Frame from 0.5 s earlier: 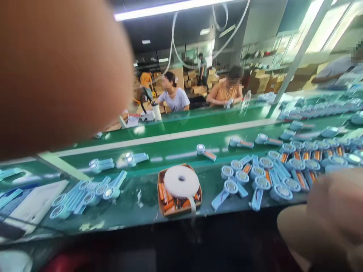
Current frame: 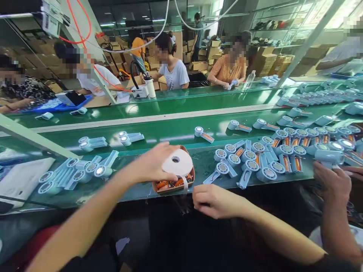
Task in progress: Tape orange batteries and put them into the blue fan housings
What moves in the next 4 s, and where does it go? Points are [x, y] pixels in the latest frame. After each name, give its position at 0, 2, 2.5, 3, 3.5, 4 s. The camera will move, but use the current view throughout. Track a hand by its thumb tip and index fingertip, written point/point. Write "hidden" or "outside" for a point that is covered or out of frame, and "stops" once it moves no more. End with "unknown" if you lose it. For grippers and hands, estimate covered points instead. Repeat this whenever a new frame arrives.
white tape roll: [176, 162] [132, 178] [130, 176] [141, 170] [147, 177] [148, 178]
left hand: [180, 178]/[181, 156] [144, 187]/[127, 173] [147, 186]/[128, 171] [147, 186]/[136, 169] [151, 193]/[144, 177] [154, 192]/[146, 179]

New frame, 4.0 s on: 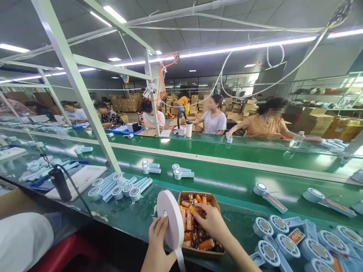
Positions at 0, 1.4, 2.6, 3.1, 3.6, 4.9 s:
white tape roll: [170, 218] [212, 211] [201, 215] [201, 215] [201, 215] [207, 217]
orange battery: [196, 209] hidden hidden [305, 231] [258, 191] [232, 183]
blue fan housing: [182, 175] [182, 175] [182, 175] [209, 170] [211, 180] [225, 182]
left hand: [173, 241]/[169, 219] [210, 232]/[210, 215] unknown

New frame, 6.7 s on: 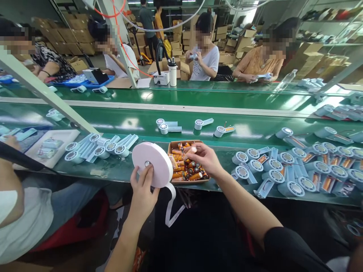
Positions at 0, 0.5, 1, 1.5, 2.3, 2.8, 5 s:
white tape roll: [152, 165] [173, 172] [175, 173] [186, 167] stops
orange battery: [190, 153] [218, 160] [207, 166] [218, 153] [285, 151] [224, 128] hidden
blue fan housing: [202, 123] [202, 123] [202, 123] [202, 123] [221, 121] [221, 130] hidden
left hand: [154, 181]/[153, 166] [165, 186]/[174, 172] [160, 187]/[177, 174] [193, 185]/[192, 169] [214, 132]/[211, 128] [210, 135]/[210, 135] unknown
right hand: [185, 157]/[189, 153] [216, 168]/[224, 167] [206, 174]/[207, 164] [217, 149]/[216, 145] [280, 156]/[287, 148] [219, 132]/[217, 127] unknown

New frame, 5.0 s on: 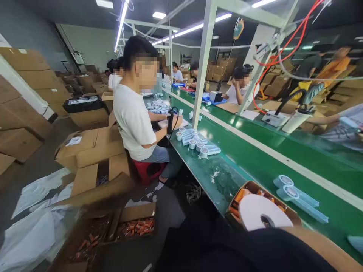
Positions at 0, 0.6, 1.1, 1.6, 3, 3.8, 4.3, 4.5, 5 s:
white tape roll: [264, 218] [266, 214] [217, 161] [221, 177] [245, 188] [265, 207] stops
orange battery: hidden hidden hidden hidden [288, 212] outside outside outside [302, 187]
blue fan housing: [299, 200] [299, 200] [299, 200] [299, 200] [299, 200] [299, 200] [353, 238] [331, 211] [278, 189]

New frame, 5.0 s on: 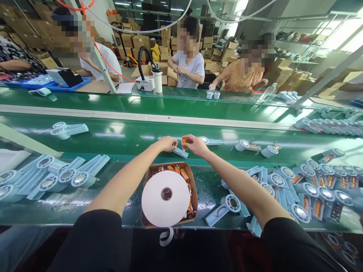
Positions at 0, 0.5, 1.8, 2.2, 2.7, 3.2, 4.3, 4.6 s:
white tape roll: [166, 197] [166, 197] [166, 197] [166, 197] [166, 197] [166, 197] [126, 201] [137, 207]
orange battery: [184, 143] [187, 150] hidden hidden hidden hidden [206, 150] [206, 150]
blue fan housing: [178, 151] [181, 151] [177, 154] [179, 153] [187, 154] [183, 151] [199, 148] [199, 148]
left hand: [177, 150]/[175, 147] [183, 151]/[181, 148] [180, 156]/[178, 152] [181, 158]/[178, 155] [188, 153]/[185, 153] [180, 167]/[183, 158] [140, 229]/[127, 204] [140, 238]/[138, 214]
right hand: [182, 145]/[181, 139] [186, 154]/[183, 150] [179, 155]/[180, 155] [182, 157]/[183, 156] [187, 156]/[187, 155] [187, 158]/[187, 157] [174, 191]/[174, 183] [184, 170]/[179, 171]

